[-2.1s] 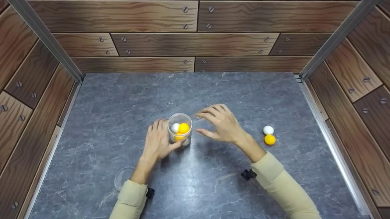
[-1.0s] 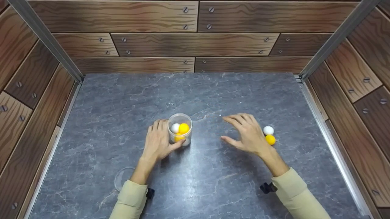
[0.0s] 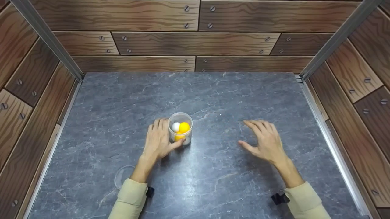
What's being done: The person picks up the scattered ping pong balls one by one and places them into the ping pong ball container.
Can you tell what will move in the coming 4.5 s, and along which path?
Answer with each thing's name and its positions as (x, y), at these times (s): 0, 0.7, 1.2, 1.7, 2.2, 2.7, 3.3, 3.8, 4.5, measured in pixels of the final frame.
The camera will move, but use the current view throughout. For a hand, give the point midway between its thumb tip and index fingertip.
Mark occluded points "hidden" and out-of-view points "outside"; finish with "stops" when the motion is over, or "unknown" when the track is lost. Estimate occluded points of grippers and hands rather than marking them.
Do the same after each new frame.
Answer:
right hand: (245, 134) (258, 137) (268, 139) (271, 140) stops

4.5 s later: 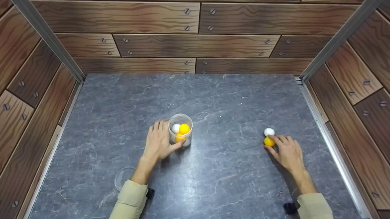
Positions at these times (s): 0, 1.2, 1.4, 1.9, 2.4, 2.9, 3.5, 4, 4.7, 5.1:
orange ping pong ball: (269, 142) (259, 142) (256, 142) (247, 140) (236, 139) (231, 138) (222, 131) (214, 127) (205, 124) (199, 121)
right hand: (271, 143) (261, 145) (258, 144) (249, 142) (238, 141) (234, 140) (225, 134) (217, 130) (208, 127) (202, 124)

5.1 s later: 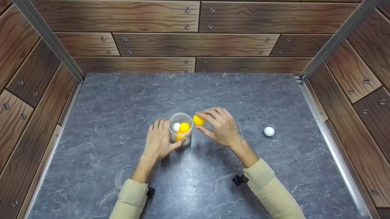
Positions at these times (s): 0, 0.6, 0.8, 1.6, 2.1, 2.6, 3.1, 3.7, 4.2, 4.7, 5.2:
orange ping pong ball: (199, 120) (188, 118) (185, 119) (180, 122) (175, 129) stops
right hand: (202, 123) (192, 122) (189, 123) (183, 127) (183, 127) (182, 126) (185, 126) (193, 129) (204, 130) (218, 130) (229, 127)

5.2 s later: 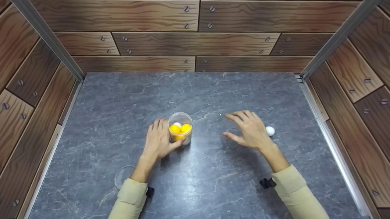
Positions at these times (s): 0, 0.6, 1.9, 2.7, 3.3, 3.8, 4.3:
right hand: (229, 127) (244, 128) (268, 131) (271, 132) (270, 132) stops

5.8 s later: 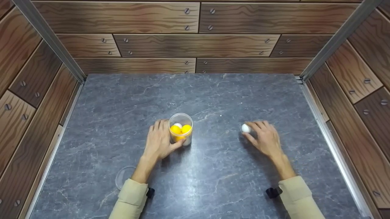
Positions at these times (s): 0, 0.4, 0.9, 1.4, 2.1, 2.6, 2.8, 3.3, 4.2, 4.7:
white ping pong ball: (246, 128) (240, 126) (228, 126) (218, 124) (210, 123) (202, 122) (199, 122) (189, 122) (181, 120) (181, 121)
right hand: (249, 131) (242, 129) (231, 129) (222, 127) (213, 126) (206, 125) (202, 125) (193, 125) (186, 124) (185, 124)

